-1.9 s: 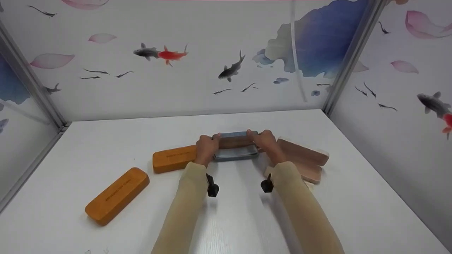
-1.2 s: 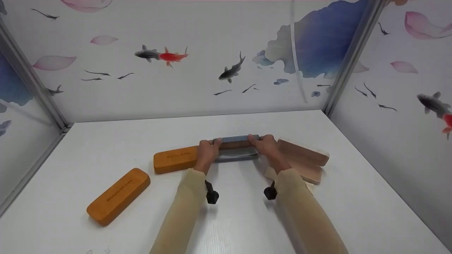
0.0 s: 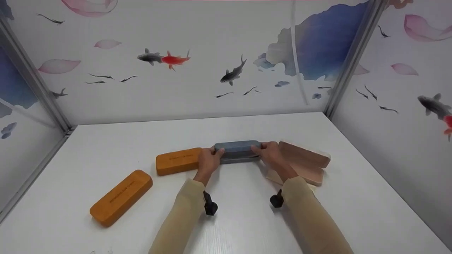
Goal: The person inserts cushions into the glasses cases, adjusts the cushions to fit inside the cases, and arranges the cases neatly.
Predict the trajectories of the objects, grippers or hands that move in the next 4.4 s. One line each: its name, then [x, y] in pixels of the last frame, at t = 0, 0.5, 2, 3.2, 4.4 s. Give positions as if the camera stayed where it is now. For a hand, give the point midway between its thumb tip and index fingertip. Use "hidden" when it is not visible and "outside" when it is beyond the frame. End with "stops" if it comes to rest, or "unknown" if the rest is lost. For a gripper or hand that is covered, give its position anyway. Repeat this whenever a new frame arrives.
cream cloth cushion: [273, 177] [273, 177] [273, 177] [273, 177] [295, 182]
left hand: [226, 151] [223, 150] [239, 137] [272, 168] [270, 175]
right hand: [257, 146] [259, 147] [282, 144] [318, 181] [314, 193]

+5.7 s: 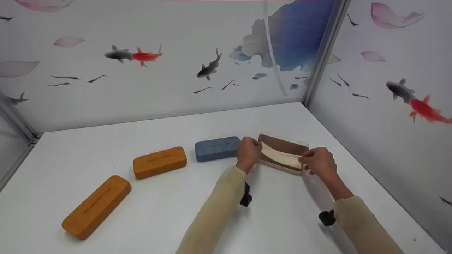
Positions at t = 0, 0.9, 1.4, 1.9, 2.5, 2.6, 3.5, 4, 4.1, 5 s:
left hand: [264, 146] [261, 148] [267, 127] [267, 131] [267, 134] [266, 136] [267, 138] [266, 140] [266, 140] [265, 146]
right hand: [303, 159] [302, 161] [309, 143] [309, 142] [309, 148] [308, 148] [307, 151] [305, 153] [305, 153] [301, 160]

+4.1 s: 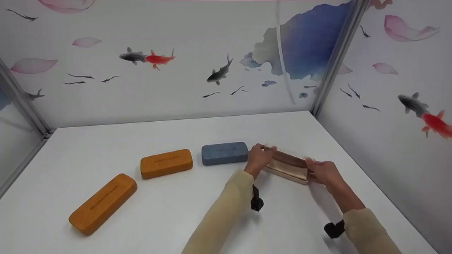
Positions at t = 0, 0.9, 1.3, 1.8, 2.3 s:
left hand: [273, 147] [271, 153] [271, 155] [272, 158] [271, 161]
right hand: [311, 163] [307, 170] [309, 169] [308, 171] [308, 173]

